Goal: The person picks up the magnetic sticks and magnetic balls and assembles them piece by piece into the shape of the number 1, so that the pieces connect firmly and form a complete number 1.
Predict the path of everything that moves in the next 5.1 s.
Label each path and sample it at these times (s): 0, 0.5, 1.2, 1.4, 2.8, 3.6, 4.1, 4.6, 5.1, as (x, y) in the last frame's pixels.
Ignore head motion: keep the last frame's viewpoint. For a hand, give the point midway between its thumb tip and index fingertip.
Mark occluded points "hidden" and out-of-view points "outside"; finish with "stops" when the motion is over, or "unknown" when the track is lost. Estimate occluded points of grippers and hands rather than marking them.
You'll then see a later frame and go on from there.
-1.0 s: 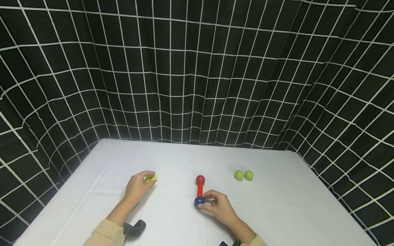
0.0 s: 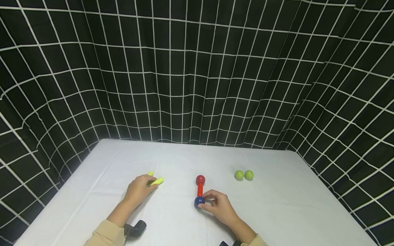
red stick with red and blue balls: (200, 191) (200, 189) (199, 186) (199, 185) (197, 180) stops
yellow-green magnetic stick: (156, 182) (159, 180) (162, 179) (163, 179) (182, 193) (188, 199) stops
left hand: (160, 184) (163, 181) (166, 180) (166, 180) (186, 194) (193, 200) stops
right hand: (203, 203) (204, 201) (203, 197) (203, 196) (201, 190) stops

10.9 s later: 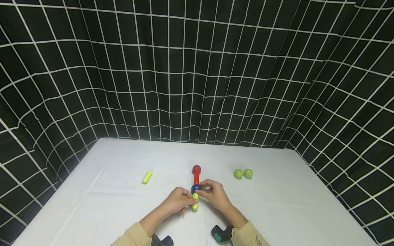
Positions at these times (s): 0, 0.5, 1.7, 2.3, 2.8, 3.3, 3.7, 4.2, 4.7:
green magnetic ball: (238, 174) (238, 174) (238, 174) (238, 174) (238, 174) (229, 176) stops
right hand: (200, 189) (200, 189) (231, 172) (243, 172) (243, 173) (231, 175) stops

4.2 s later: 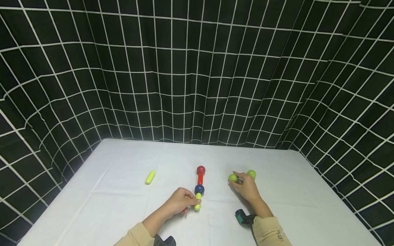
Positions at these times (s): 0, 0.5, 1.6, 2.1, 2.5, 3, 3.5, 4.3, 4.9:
yellow-green magnetic stick: (198, 202) (198, 201) (199, 195) stops
green magnetic ball: (233, 179) (231, 180) (220, 190) (216, 193) (212, 197) (207, 203) (202, 206) (198, 206) (198, 205)
left hand: (203, 202) (203, 202) (204, 195) stops
right hand: (235, 177) (234, 178) (223, 190) (219, 193) (215, 198) (209, 204) (205, 207) (201, 208) (202, 206)

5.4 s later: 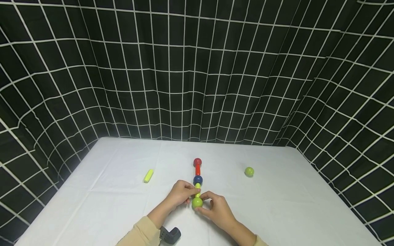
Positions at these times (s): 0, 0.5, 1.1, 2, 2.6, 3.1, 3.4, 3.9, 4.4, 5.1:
yellow-green magnetic stick: (148, 176) (148, 176) (148, 176) (149, 175) (150, 175) (151, 172) (152, 172) (157, 175) (161, 176) (174, 183)
left hand: (202, 192) (190, 179) (164, 168) (152, 173) (153, 177) (153, 173) (155, 172) (160, 173) (165, 174) (178, 181)
right hand: (200, 205) (200, 205) (200, 205) (200, 205) (201, 206) (200, 206) (201, 206) (200, 203) (201, 201) (200, 196)

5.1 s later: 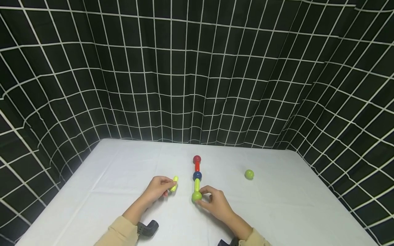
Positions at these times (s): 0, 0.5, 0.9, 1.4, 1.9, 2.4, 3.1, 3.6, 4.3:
yellow-green magnetic stick: (174, 184) (179, 192) (183, 199) (185, 202) (186, 202) (186, 202) (189, 204) (192, 206) (193, 206)
left hand: (179, 183) (185, 191) (189, 200) (190, 203) (191, 203) (191, 203) (194, 206) (197, 207) (198, 207)

